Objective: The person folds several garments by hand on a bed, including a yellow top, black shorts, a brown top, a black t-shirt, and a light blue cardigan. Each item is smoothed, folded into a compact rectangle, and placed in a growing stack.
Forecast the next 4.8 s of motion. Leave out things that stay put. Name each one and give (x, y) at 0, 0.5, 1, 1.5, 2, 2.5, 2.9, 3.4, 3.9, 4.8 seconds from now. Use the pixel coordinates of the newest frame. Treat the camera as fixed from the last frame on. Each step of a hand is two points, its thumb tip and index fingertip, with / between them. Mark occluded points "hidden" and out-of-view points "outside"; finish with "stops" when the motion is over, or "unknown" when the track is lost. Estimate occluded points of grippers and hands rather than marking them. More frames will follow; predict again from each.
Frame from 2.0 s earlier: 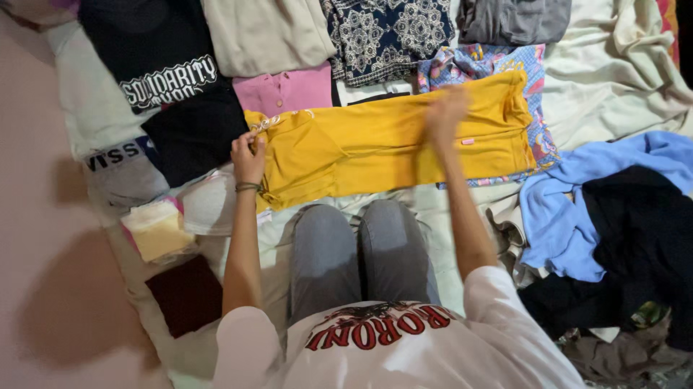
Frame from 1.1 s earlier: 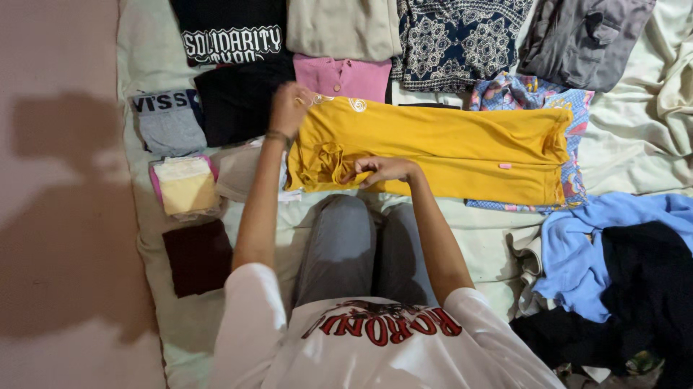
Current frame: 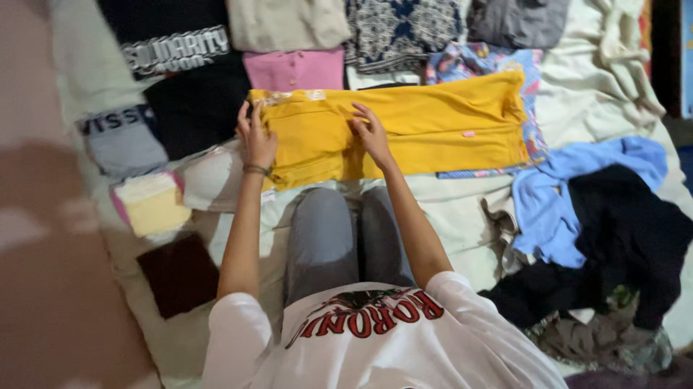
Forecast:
yellow top with white embroidery: (392, 130) (395, 123) (396, 121) (386, 121) (346, 127) (344, 131) (345, 129) (348, 136) (353, 134) (305, 132)
left hand: (275, 129)/(264, 98) (355, 141)/(356, 119) (363, 138)/(362, 117) (373, 112)/(392, 110) (387, 130)/(386, 122) (380, 140)/(369, 112) (399, 151)/(391, 131) (437, 165)/(428, 152) (442, 166)/(438, 159) (283, 178)/(262, 167)
right hand: (360, 122)/(359, 108) (520, 108)/(535, 115) (512, 106)/(520, 108) (482, 109)/(491, 97) (388, 164)/(393, 146) (434, 97)/(438, 84) (445, 80)/(448, 80) (430, 102)/(428, 103) (426, 101)/(427, 86) (281, 116)/(279, 102)

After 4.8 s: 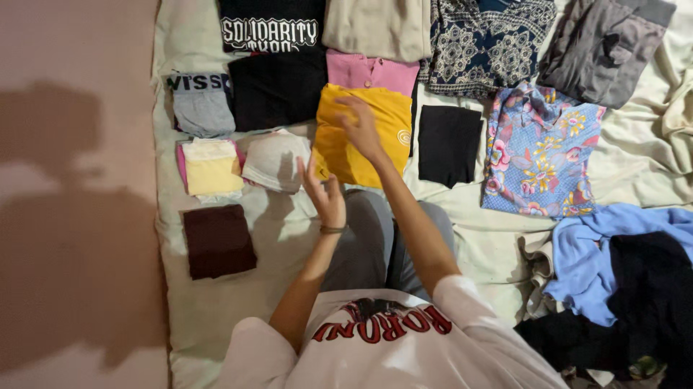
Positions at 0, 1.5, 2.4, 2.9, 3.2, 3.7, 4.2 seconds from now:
yellow top with white embroidery: (364, 135) (363, 135) (363, 132) (355, 137) (334, 172) (447, 209) (449, 167)
left hand: (333, 173)/(316, 158) (328, 90)/(319, 94) (345, 159)/(337, 130) (330, 124)/(334, 116) (293, 164)/(323, 147) (389, 168)/(417, 160) (368, 151)/(382, 141)
right hand: (344, 115)/(346, 102) (395, 92)/(394, 102) (390, 131)/(407, 125) (363, 136)/(365, 115) (310, 223)/(296, 184) (458, 192)/(437, 183) (439, 168)/(436, 159)

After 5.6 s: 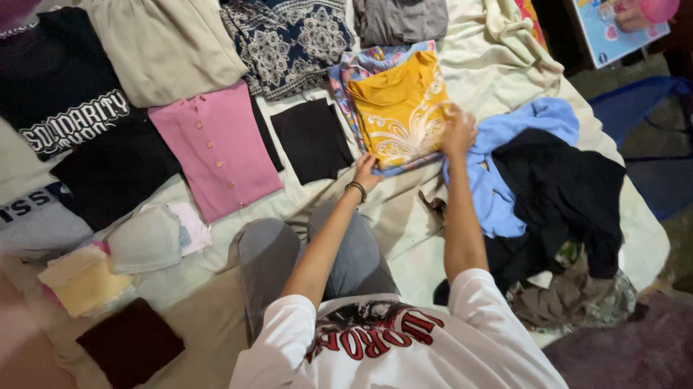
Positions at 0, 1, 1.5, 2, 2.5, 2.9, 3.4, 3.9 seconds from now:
yellow top with white embroidery: (401, 111) (404, 154) stops
black shorts: (574, 200) (554, 207) (492, 216) (387, 200) (301, 173) (292, 200) (312, 213) (335, 190)
left hand: (388, 175)/(381, 143) (442, 268)/(457, 248) (417, 260)/(429, 227) (346, 262)/(343, 224) (238, 283)/(237, 274) (200, 262)/(186, 232) (192, 264)/(198, 266) (230, 281)/(241, 252)
right hand: (441, 121)/(448, 101) (534, 228)/(569, 218) (426, 278)/(426, 263) (408, 245)/(421, 230) (381, 174)/(378, 151) (390, 194)/(382, 180) (413, 225)/(400, 221) (428, 206)/(422, 191)

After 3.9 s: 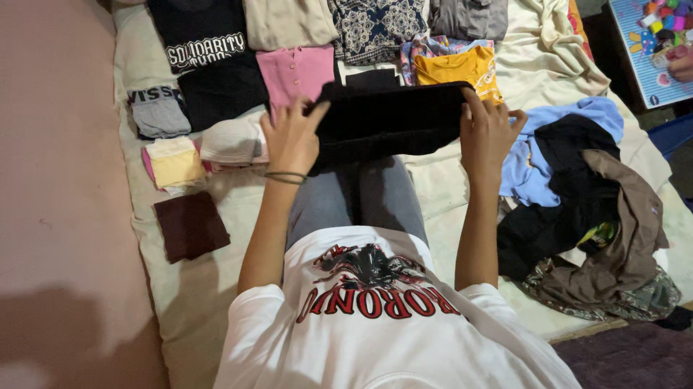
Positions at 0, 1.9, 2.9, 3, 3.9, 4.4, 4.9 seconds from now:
black shorts: (388, 122) (315, 26) outside outside (339, 116) (341, 109) (330, 81)
left hand: (310, 131)/(324, 109) (176, 50)/(190, 55) unknown
right hand: (468, 107)/(466, 92) (458, 43)/(466, 31) outside outside (420, 194)/(415, 183) (415, 152)/(418, 144) (389, 123)/(381, 115)

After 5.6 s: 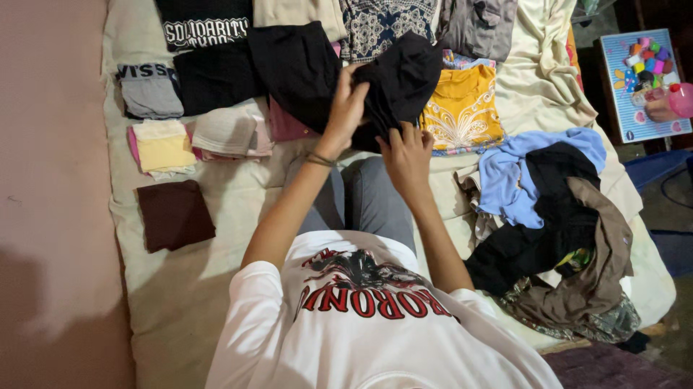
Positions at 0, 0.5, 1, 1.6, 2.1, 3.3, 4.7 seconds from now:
black shorts: (357, 86) (376, 89) (414, 90) (418, 93) (500, 72) (499, 98) (389, 28)
left hand: (367, 81)/(364, 65) (359, 67)/(363, 53) (406, 18)/outside (388, 100)/(385, 74) (357, 168)/(360, 154) (335, 97)/(335, 80) (291, 100)/(295, 81)
right hand: (377, 139)/(390, 131) (428, 89)/(430, 60) (514, 36)/(537, 5) (500, 46)/(498, 15) unknown

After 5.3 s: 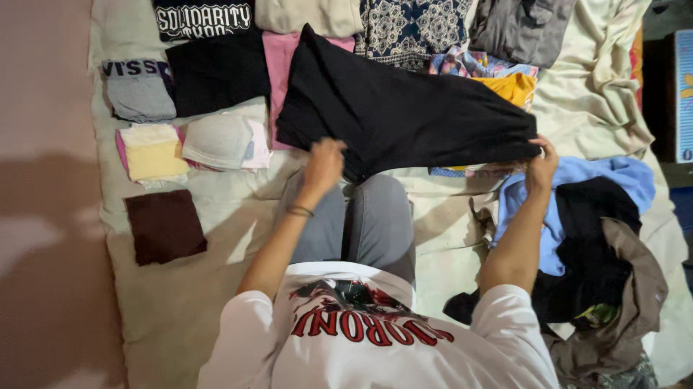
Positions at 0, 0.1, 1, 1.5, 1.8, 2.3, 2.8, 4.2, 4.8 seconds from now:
black shorts: (401, 113) (405, 108) (402, 106) (403, 107) (406, 107) (404, 105) (407, 104) (413, 98) (414, 96)
left hand: (337, 156)/(338, 148) (313, 130)/(304, 117) (278, 129)/(276, 118) (281, 119)/(275, 117) (292, 120)/(277, 115) (284, 110)/(278, 97) (309, 145)/(308, 108) (294, 83)/(301, 56) (356, 106)/(368, 85)
right hand: (527, 144)/(526, 134) (527, 148)/(522, 133) (366, 168)/(362, 162) (367, 166)/(366, 160) (369, 160)/(367, 154) (385, 152)/(384, 145) (395, 138)/(391, 138) (441, 131)/(447, 129) (506, 135)/(534, 139)

